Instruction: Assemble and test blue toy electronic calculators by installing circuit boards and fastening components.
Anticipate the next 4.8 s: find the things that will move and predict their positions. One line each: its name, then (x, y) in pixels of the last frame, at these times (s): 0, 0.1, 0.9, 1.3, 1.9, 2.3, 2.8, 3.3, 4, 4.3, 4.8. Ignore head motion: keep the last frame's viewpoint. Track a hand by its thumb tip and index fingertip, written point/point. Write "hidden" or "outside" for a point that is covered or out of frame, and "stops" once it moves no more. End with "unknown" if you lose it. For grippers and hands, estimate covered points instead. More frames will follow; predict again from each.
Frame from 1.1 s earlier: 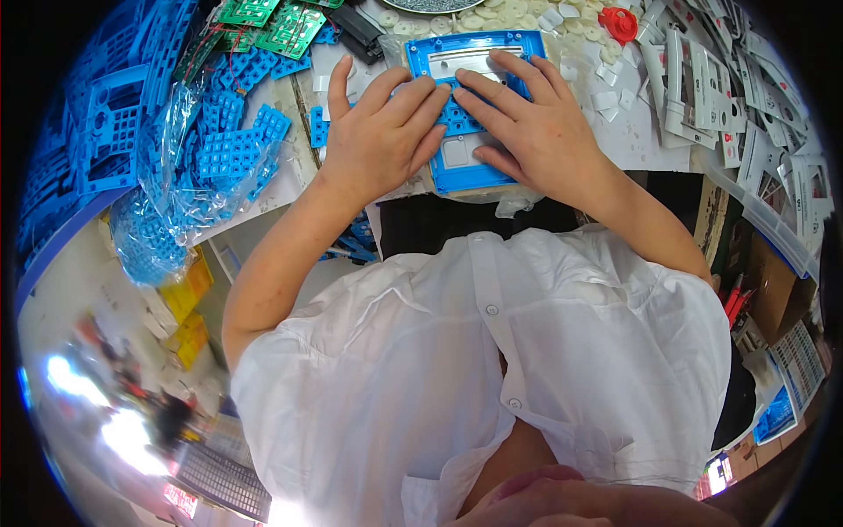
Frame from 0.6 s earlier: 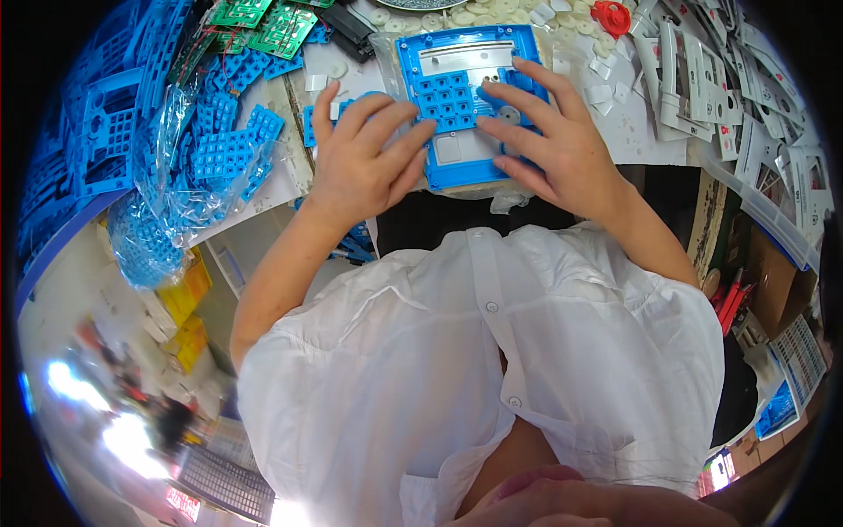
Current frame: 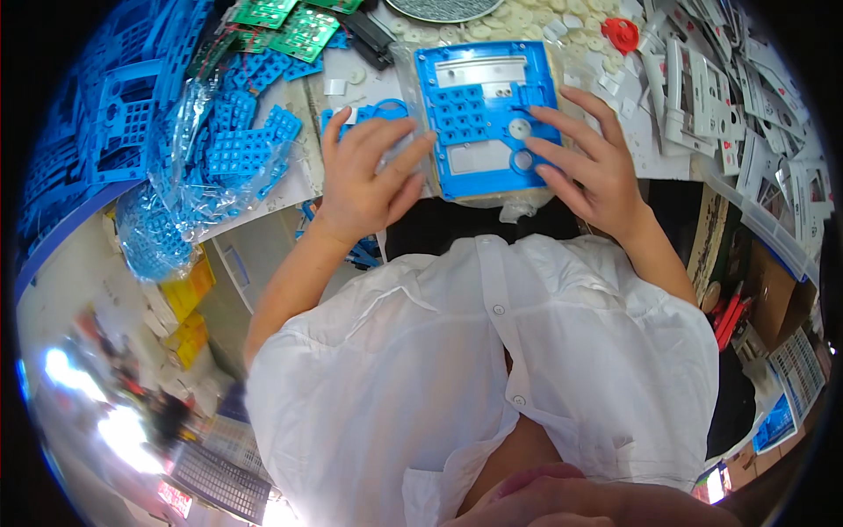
brown and green circuit board with wires: hidden outside outside (192, 9) (166, 56) (119, 81) (353, 82) (340, 54) (408, 147) (406, 153) (390, 133)
left hand: (410, 163)/(419, 129) (359, 113)/(349, 77) (356, 1)/outside (164, 41)/(157, 34) (164, 82)/(164, 71) (109, 129)/(119, 100) (313, 88)/(351, 50) (300, 71)/(344, 50) (415, 156)/(419, 133) (411, 159)/(405, 140) (379, 145)/(377, 125)
right hand: (546, 166)/(536, 146) (560, 159)/(551, 137) (541, 160)/(535, 145) (560, 160)/(557, 145) (492, 157)/(483, 143) (460, 115)/(438, 94) (415, 31)/(393, 55) (432, 74)/(410, 67) (446, 145)/(422, 104) (431, 145)/(409, 94) (467, 73)/(462, 17)

